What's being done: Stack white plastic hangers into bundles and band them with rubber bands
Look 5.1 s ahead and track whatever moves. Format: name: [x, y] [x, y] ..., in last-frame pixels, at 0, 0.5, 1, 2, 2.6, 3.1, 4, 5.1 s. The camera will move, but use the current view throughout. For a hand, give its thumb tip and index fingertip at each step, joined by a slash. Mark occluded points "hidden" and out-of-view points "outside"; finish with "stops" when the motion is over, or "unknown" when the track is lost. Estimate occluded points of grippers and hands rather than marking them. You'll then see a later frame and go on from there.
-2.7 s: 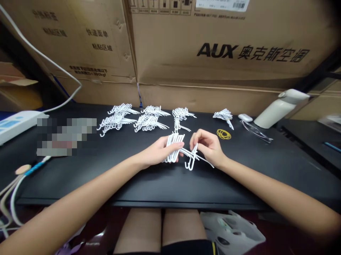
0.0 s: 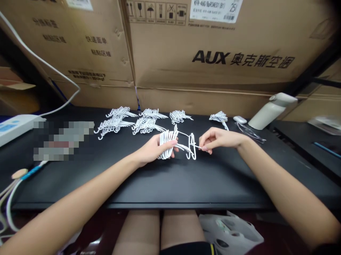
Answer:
bundle of white plastic hangers: [168, 144] [168, 145] [171, 147] [168, 145] [156, 137] [158, 136] [169, 143] [170, 146]
white plastic hanger: [192, 146] [187, 148] [181, 149] [176, 146] hidden hidden hidden hidden
white plastic hanger: [176, 130] [176, 130] [176, 130] [176, 130] [176, 130] [187, 142] [178, 143] hidden
left hand: [179, 142]/[177, 142] [180, 143]/[178, 144] [182, 146]/[177, 150] [180, 144]/[174, 145] [166, 130]/[164, 132] [169, 132]/[165, 135] [178, 143]/[174, 140] [181, 149]/[178, 144]
right hand: [205, 152]/[202, 152] [200, 155]/[198, 154] [193, 155]/[191, 155] [184, 153]/[181, 153] [183, 146]/[177, 139] [192, 147]/[190, 143] [185, 148]/[183, 146] [182, 152]/[178, 151]

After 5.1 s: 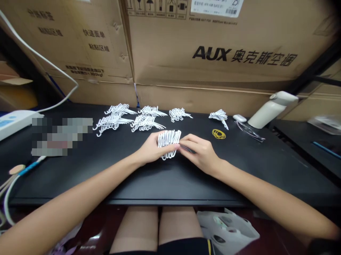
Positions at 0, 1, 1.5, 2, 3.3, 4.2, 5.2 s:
left hand: [180, 147]/[176, 142] [180, 153]/[179, 143] [180, 151]/[178, 141] [167, 159]/[175, 139] [168, 156]/[171, 149] [175, 159]/[176, 143] [174, 157]/[174, 145]
right hand: [181, 149]/[177, 149] [180, 149]/[182, 149] [179, 151]/[178, 140] [180, 153]/[179, 141] [184, 158]/[183, 146] [187, 158]/[175, 141] [185, 156]/[181, 143]

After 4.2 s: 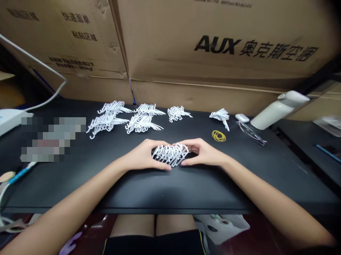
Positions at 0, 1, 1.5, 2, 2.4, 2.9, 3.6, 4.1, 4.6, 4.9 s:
bundle of white plastic hangers: [170, 154] [170, 154] [170, 155] [170, 153] [169, 153] [163, 130] [169, 140] stops
left hand: [171, 169]/[173, 150] [170, 168]/[170, 151] [175, 170]/[177, 150] [175, 164]/[179, 148] [178, 163]/[178, 152] [169, 118]/[169, 118] [177, 131]/[178, 128] [171, 126]/[175, 123] [172, 125]/[175, 126] [175, 132]/[176, 128]
right hand: [184, 169]/[171, 148] [182, 166]/[178, 152] [173, 166]/[174, 156] [176, 163]/[180, 158] [175, 164]/[179, 160] [220, 123]/[221, 127] [220, 137]/[221, 140] [218, 137]/[220, 138] [217, 139]/[219, 141] [224, 131]/[226, 134]

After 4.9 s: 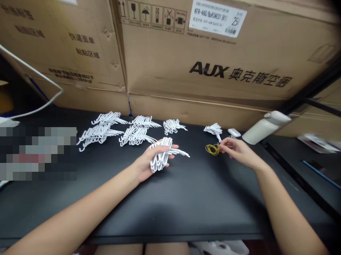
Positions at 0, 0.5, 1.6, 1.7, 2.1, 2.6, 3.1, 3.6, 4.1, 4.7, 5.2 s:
bundle of white plastic hangers: [161, 154] [161, 154] [162, 153] [162, 153] [162, 153] [171, 157] [175, 163] [175, 167] [167, 159] [168, 162] [171, 163]
yellow rubber band: [215, 148] [216, 149] [215, 157] [216, 158] [223, 152] [211, 146] [192, 160] [184, 165] [186, 169] [199, 160] [182, 167]
left hand: [170, 148]/[172, 144] [170, 147]/[171, 143] [171, 146]/[172, 143] [172, 146]/[173, 142] [171, 145]/[173, 139] [182, 163]/[178, 149] [182, 174]/[183, 151] [180, 180]/[184, 162] [180, 157]/[177, 144] [180, 159]/[178, 149] [183, 163]/[182, 150]
right hand: [218, 147]/[220, 150] [217, 147]/[218, 145] [218, 159]/[221, 160] [219, 160]/[221, 161] [224, 147]/[228, 149] [214, 145]/[217, 144] [192, 175]/[186, 154] [181, 181]/[176, 161] [181, 184]/[180, 155] [193, 170]/[190, 153] [176, 179]/[181, 165]

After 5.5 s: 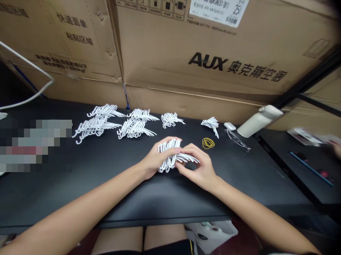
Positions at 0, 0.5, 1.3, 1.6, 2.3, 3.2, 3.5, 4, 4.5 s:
bundle of white plastic hangers: [170, 154] [156, 142] [160, 148] [162, 150] [165, 152] [173, 160] [178, 165] [181, 161] [181, 157]
yellow rubber band: [177, 158] [172, 151] [174, 154] [177, 157] [184, 166] [191, 154] [199, 156] [188, 161] hidden
left hand: [182, 149]/[181, 142] [166, 132]/[162, 127] [167, 137]/[167, 136] [169, 139]/[169, 136] [176, 145]/[173, 141] [186, 160]/[182, 153] [192, 169]/[188, 155] [185, 169]/[187, 153] [185, 171]/[181, 153]
right hand: [178, 165]/[178, 156] [177, 162]/[180, 163] [179, 165]/[175, 165] [181, 170]/[176, 172] [198, 169]/[183, 151] [198, 151]/[195, 137] [197, 152]/[199, 143] [180, 181]/[182, 144] [171, 163]/[173, 152]

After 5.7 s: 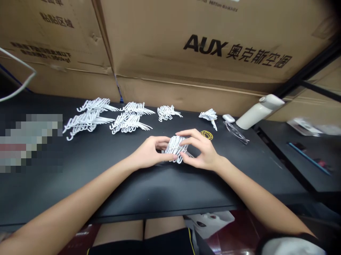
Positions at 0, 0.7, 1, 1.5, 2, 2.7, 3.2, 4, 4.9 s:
bundle of white plastic hangers: [177, 149] [173, 142] [172, 140] [179, 149] [182, 150] [186, 152] [186, 147] [180, 147] [179, 147]
left hand: [179, 159]/[180, 146] [176, 149]/[174, 137] [175, 145]/[173, 135] [180, 156]/[178, 143] [174, 151]/[178, 148] [180, 157]/[178, 159] [181, 145]/[180, 151] [179, 152]/[175, 143] [177, 156]/[173, 142]
right hand: [182, 155]/[180, 149] [179, 152]/[178, 152] [181, 146]/[181, 146] [181, 140]/[179, 135] [183, 138]/[177, 135] [180, 142]/[176, 140] [178, 152]/[178, 138] [180, 150]/[178, 150] [185, 135]/[186, 132]

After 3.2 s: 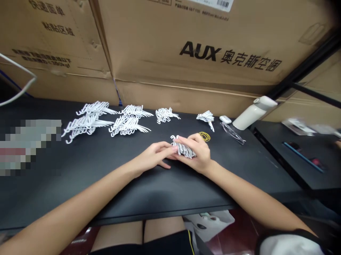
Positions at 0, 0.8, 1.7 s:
bundle of white plastic hangers: [183, 148] [177, 148] [176, 148]
left hand: [178, 146]/[178, 152] [177, 154]/[173, 145] [175, 157]/[171, 144]
right hand: [176, 153]/[176, 140] [178, 151]/[176, 151] [183, 137]/[183, 134]

